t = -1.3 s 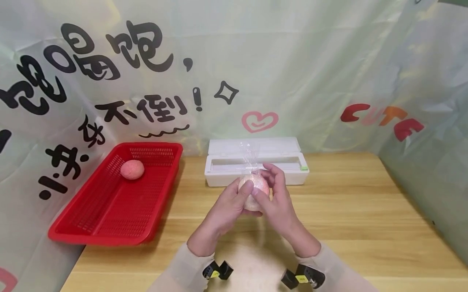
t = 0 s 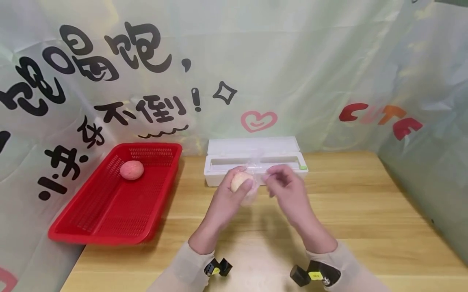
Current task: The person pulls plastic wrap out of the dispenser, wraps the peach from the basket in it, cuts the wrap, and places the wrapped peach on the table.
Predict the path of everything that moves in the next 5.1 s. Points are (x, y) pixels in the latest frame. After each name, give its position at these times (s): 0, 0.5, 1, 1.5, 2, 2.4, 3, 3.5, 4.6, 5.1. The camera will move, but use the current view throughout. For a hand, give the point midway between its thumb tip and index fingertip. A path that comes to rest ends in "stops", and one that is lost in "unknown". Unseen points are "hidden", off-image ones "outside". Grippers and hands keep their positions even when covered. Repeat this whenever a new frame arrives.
pink peach in plastic wrap: (243, 184) (252, 177) (247, 184) (250, 188) (249, 191) (253, 197) (258, 193) (254, 197) (254, 211) (256, 195)
left hand: (255, 175) (237, 163) (252, 177) (258, 185) (259, 187) (264, 194) (264, 190) (262, 196) (259, 211) (266, 190)
right hand: (268, 174) (260, 178) (269, 175) (282, 166) (267, 171) (270, 174) (275, 176) (284, 181) (264, 194) (257, 184)

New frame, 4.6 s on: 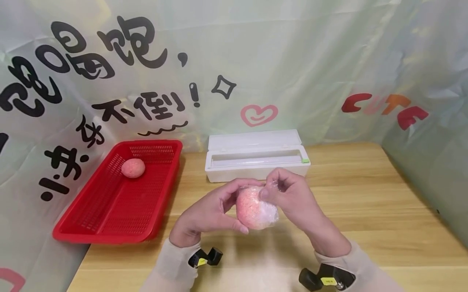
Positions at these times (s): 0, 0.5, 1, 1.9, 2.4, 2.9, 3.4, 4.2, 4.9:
pink peach in plastic wrap: (255, 208) (257, 192) (258, 188) (255, 193) (254, 192) (253, 192) (253, 191) (255, 195) (247, 193)
left hand: (260, 208) (267, 187) (268, 178) (258, 174) (260, 177) (257, 175) (250, 171) (257, 177) (253, 180)
right hand: (266, 191) (258, 181) (263, 172) (259, 172) (262, 171) (259, 175) (258, 171) (258, 176) (250, 184)

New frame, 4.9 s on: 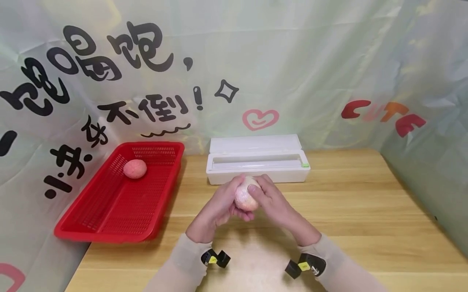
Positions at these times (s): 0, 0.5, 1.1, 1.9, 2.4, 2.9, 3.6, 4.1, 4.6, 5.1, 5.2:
pink peach in plastic wrap: (248, 195) (242, 188) (251, 192) (242, 191) (243, 189) (243, 189) (255, 193) (251, 182) (252, 184) (253, 188) (256, 190)
left hand: (254, 182) (248, 172) (250, 170) (244, 173) (245, 171) (241, 167) (250, 179) (251, 171) (255, 182) (255, 189) (253, 193)
right hand: (251, 186) (252, 182) (256, 178) (244, 194) (245, 193) (248, 191) (261, 181) (254, 182) (253, 186) (255, 191) (259, 192)

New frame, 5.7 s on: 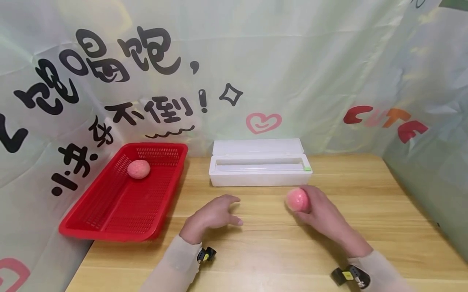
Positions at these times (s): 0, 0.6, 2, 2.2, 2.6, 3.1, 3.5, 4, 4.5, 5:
pink peach in plastic wrap: (298, 200) (331, 176) (333, 171) stops
left hand: (245, 212) (244, 213) (238, 207) (228, 190) (224, 170) (228, 174) (227, 175) (226, 169) (227, 164) (225, 161)
right hand: (302, 201) (338, 176) (342, 171) (344, 163) (313, 159) (297, 170) (298, 174) (299, 170) (297, 163) (300, 160)

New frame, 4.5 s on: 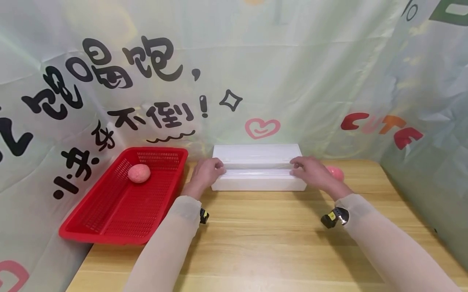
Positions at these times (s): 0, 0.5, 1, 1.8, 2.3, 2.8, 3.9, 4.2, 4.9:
clear plastic wrap sheet: hidden (258, 167) (258, 163) (259, 159) (260, 155) (261, 152) (263, 144) (265, 144) (267, 142)
left hand: (227, 168) (224, 165) (224, 158) (222, 145) (221, 136) (219, 131) (215, 109) stops
right hand: (295, 168) (298, 165) (300, 157) (305, 142) (307, 135) (312, 128) (324, 104) (329, 103) (339, 99)

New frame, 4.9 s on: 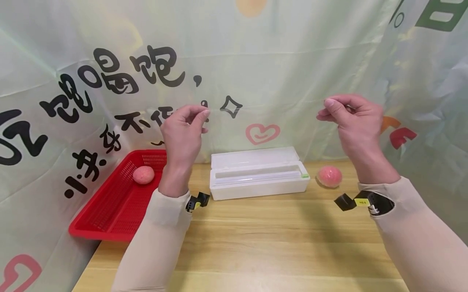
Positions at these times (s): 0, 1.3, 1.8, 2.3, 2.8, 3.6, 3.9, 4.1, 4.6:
clear plastic wrap sheet: (263, 142) (267, 227) (269, 234) stops
left hand: (211, 110) (220, 273) (224, 288) (228, 284) (229, 274) (227, 279) (227, 280) (228, 280) (229, 274)
right hand: (329, 101) (334, 251) (336, 280) (332, 286) (326, 278) (342, 286) (346, 285) (344, 285) (327, 267)

